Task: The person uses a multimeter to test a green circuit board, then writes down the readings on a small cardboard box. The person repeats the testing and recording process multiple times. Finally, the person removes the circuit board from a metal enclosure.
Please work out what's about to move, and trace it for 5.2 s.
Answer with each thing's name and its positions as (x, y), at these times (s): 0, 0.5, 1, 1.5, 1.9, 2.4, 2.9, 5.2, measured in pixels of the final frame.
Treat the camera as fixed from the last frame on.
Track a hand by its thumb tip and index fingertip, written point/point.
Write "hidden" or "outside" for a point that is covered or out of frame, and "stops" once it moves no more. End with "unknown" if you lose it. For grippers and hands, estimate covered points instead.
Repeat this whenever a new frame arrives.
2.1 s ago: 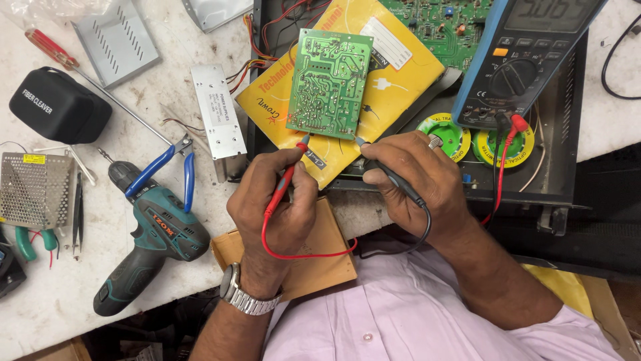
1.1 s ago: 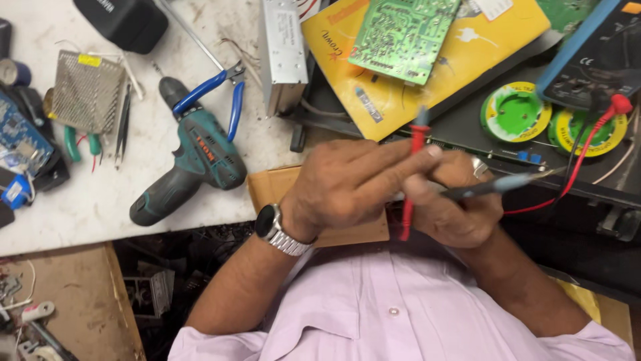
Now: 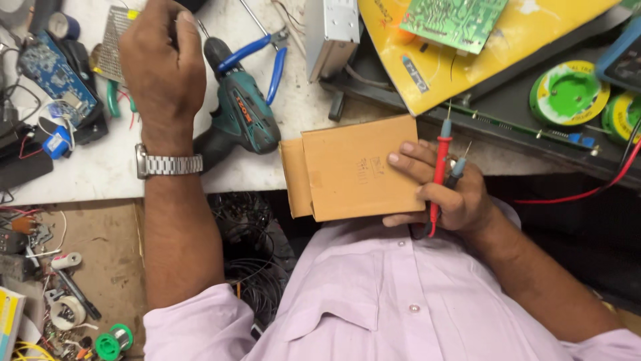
red multimeter probe: (441, 165) (446, 152) (446, 150) (442, 156) (444, 162) (448, 146) (444, 158) (445, 157)
black multimeter probe: (452, 180) (457, 172) (456, 169) (454, 174) (455, 171) (458, 166) (453, 175) (455, 177)
small brown cardboard box: (356, 168) (364, 166) (363, 164) (352, 168) (356, 171) (369, 161) (358, 167) (355, 170)
left hand: (177, 21)/(182, 20) outside/(129, 8) (175, 23)/(174, 20) (335, 252)/(346, 219) (340, 326)/(371, 284) (306, 284)/(332, 239) (316, 206)/(301, 185) (281, 67)/(295, 56)
right hand: (385, 220)/(428, 188) (389, 214)/(432, 181) (386, 211)/(430, 178) (383, 216)/(428, 184) (392, 213)/(433, 190) (388, 210)/(431, 175) (384, 213)/(426, 182) (391, 208)/(433, 187)

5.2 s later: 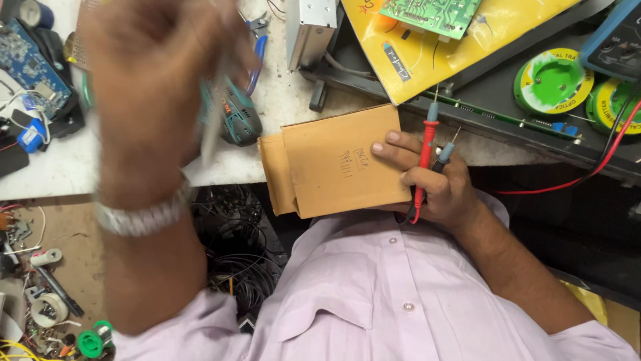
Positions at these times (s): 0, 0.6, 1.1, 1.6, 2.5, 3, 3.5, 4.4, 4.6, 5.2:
red multimeter probe: (427, 148) (424, 149) (424, 163) (432, 233) (436, 227) (436, 229) (438, 230) (434, 219) stops
black multimeter probe: (437, 168) (436, 168) (439, 178) (447, 238) (447, 234) (447, 235) (449, 237) (445, 226) stops
small brown cardboard box: (339, 162) (337, 161) (341, 180) (355, 230) (358, 225) (359, 226) (360, 227) (357, 217) stops
white pen: (214, 112) (304, 207) (299, 209) (321, 257) (324, 245) (324, 244) (325, 245) (324, 245) (324, 246) (317, 255)
left hand: (244, 53)/(261, 42) (332, 182)/(335, 175) (329, 194)/(330, 188) (349, 240)/(347, 243) (350, 229)/(349, 232) (351, 230)/(351, 232) (353, 230)/(352, 232) (353, 230)/(352, 232) (353, 230)/(353, 233) (350, 234)/(350, 236)
right hand: (374, 201)/(414, 179) (381, 188)/(414, 176) (371, 221)/(410, 197) (373, 265)/(417, 255) (375, 265)/(419, 250) (374, 268)/(419, 252) (375, 270)/(419, 253) (372, 259)/(414, 245) (373, 265)/(416, 248) (376, 261)/(421, 247)

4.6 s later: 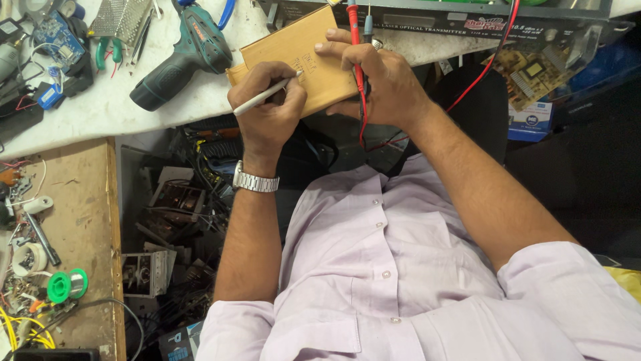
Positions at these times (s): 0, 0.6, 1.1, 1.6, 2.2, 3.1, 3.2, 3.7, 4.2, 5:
red multimeter probe: (355, 32) (357, 30) outside outside outside outside outside outside outside outside
black multimeter probe: (368, 40) (369, 38) (356, 4) (353, 8) outside outside outside outside outside outside
small brown cardboard box: (293, 63) (295, 62) (283, 48) (280, 34) stops
white pen: (265, 93) (255, 91) outside hidden hidden hidden hidden hidden hidden hidden
left hand: (293, 79)/(290, 75) (285, 69)/(282, 64) outside outside outside outside outside outside outside outside
right hand: (316, 117)/(342, 63) (318, 112)/(347, 59) (309, 87)/(325, 14) (311, 71)/(326, 4) (352, 5)/outside outside outside outside outside outside

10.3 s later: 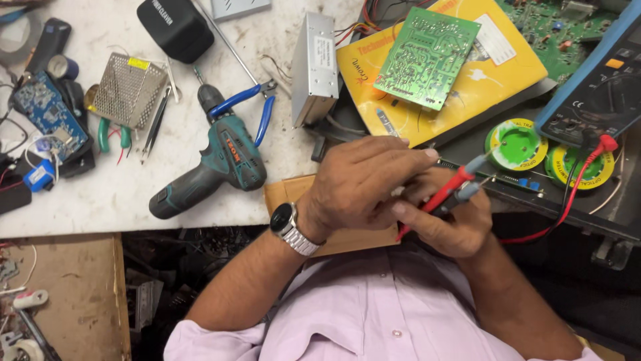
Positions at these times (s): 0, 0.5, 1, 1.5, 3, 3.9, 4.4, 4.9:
red multimeter probe: (445, 192) (413, 225) (416, 224) (418, 221) stops
black multimeter probe: (451, 203) (422, 233) (427, 231) (428, 228) stops
left hand: (420, 191)/(427, 155) (265, 73)/(269, 61) unknown
right hand: (410, 203)/(408, 206) (374, 263)/(403, 241) (371, 262)/(403, 242) (370, 262)/(405, 239) stops

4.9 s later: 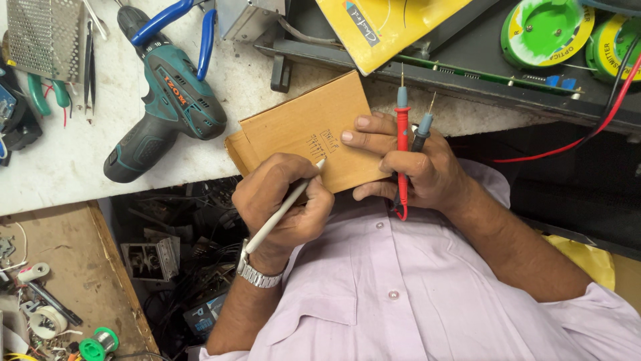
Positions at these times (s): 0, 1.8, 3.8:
red multimeter probe: (403, 137) (535, 164) (534, 143)
black multimeter probe: (417, 146) (544, 179) (536, 163)
small brown cardboard box: (304, 137) outside outside
left hand: (311, 175)/(309, 172) outside unknown
right hand: (354, 196)/(387, 161) (454, 186)/(486, 185) (401, 173)/(438, 151)

